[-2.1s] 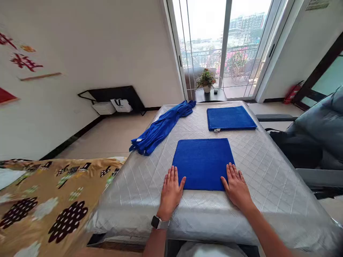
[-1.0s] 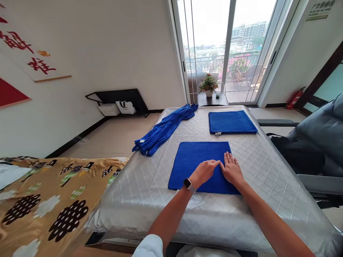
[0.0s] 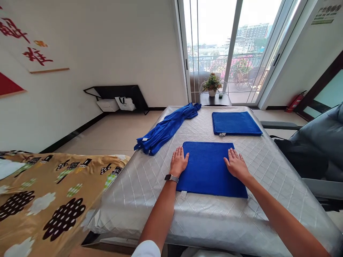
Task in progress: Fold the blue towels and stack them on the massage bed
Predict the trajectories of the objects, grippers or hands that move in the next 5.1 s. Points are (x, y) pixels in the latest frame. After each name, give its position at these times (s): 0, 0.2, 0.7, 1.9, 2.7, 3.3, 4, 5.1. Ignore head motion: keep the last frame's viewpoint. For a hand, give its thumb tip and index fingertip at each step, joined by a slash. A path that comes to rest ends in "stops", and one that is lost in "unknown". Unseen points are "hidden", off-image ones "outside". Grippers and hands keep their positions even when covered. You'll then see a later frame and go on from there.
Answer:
left hand: (188, 153)/(182, 147) (188, 154)/(182, 147) (198, 151)/(196, 145) (193, 148)/(187, 142) (209, 154)/(207, 148) (195, 164)/(190, 155) (190, 166)/(188, 159) (180, 191)/(181, 186)
right hand: (225, 158)/(229, 150) (223, 150)/(227, 143) unknown

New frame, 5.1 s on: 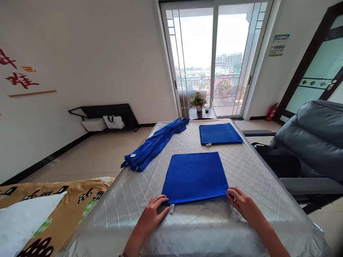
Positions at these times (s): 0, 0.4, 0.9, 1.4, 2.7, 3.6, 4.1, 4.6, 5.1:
folded blue towel: (196, 176) (195, 173) (203, 171) (238, 185) (220, 131) (221, 124) (229, 140) (221, 113) (219, 132)
left hand: (169, 206)/(170, 200) (170, 207)/(170, 198) (160, 190)/(164, 183) (184, 153)/(187, 148) (204, 141)/(206, 140) (201, 120)/(203, 120) (203, 114)/(202, 115) (200, 115)/(201, 114) (202, 143)/(205, 142)
right hand: (230, 195)/(225, 195) (227, 183)/(223, 183) (246, 179)/(240, 171) (287, 151)/(281, 143) (242, 138)/(240, 137) (245, 120)/(243, 119) (251, 111)/(249, 111) (244, 111)/(242, 110) (240, 140)/(238, 140)

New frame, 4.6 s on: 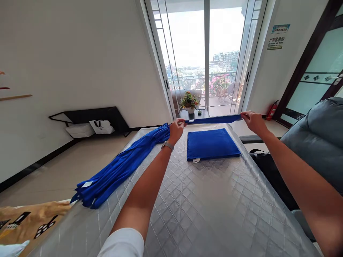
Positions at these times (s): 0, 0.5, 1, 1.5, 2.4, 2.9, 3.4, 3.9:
folded blue towel: (213, 119) (212, 142) (212, 142) (211, 142) (204, 174) (200, 204) (200, 207) (196, 201)
stack of folded blue towels: (212, 144) (212, 144) (212, 144) (212, 145) (203, 181) (191, 232) (188, 246) (186, 243)
left hand: (185, 123)/(186, 122) (190, 158)/(193, 157) (192, 160)/(193, 158) (191, 159)/(194, 156) (168, 203)/(176, 198) (157, 256)/(166, 239) outside/(175, 241) (159, 244)/(167, 227)
right hand: (242, 117)/(239, 116) (238, 152)/(235, 152) (238, 155)/(235, 153) (237, 156)/(233, 151) (244, 199)/(236, 192) (251, 243)/(242, 227) (248, 231)/(243, 216) (244, 208)/(235, 198)

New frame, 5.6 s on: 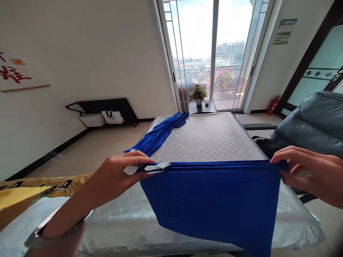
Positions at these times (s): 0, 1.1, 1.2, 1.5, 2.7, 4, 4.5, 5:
folded blue towel: (214, 203) (202, 149) (202, 153) (202, 157) stops
stack of folded blue towels: (214, 202) (202, 152) (202, 156) (202, 160) stops
left hand: (153, 171)/(157, 163) (176, 170)/(180, 169) (174, 176)/(178, 175) (174, 180)/(179, 180) unknown

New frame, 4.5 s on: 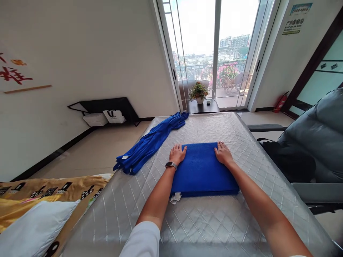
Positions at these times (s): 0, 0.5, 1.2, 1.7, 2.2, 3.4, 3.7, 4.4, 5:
left hand: (187, 147)/(182, 144) (184, 147)/(180, 144) (183, 146)/(180, 144) (183, 147)/(180, 144) (183, 147)/(179, 145) (203, 143)/(200, 140) (214, 149)/(211, 144) (184, 152)/(178, 147) (214, 164)/(210, 155)
right hand: (215, 148)/(218, 142) (215, 148)/(219, 142) (215, 146)/(217, 141) (215, 147)/(218, 141) (215, 147)/(218, 141) (215, 147)/(217, 142) (215, 148)/(217, 142) (216, 157)/(219, 149) (217, 160)/(220, 152)

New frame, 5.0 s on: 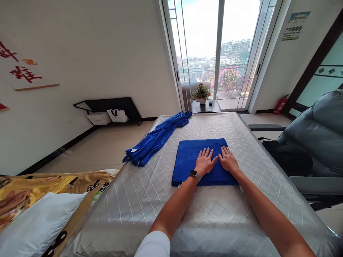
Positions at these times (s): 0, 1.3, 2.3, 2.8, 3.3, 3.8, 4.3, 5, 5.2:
left hand: (216, 158)/(213, 150) (227, 165)/(222, 156) (187, 169)/(178, 160) (212, 160)/(207, 152) (197, 153)/(190, 147) (190, 154)/(181, 149) (188, 154)/(179, 149) (207, 143)/(204, 139) (191, 142)/(188, 140)
right hand: (219, 155)/(222, 147) (223, 165)/(226, 156) (221, 158)/(224, 151) (219, 156)/(223, 149) (220, 156)/(223, 149) (219, 152)/(222, 145) (216, 144)/(219, 139) stops

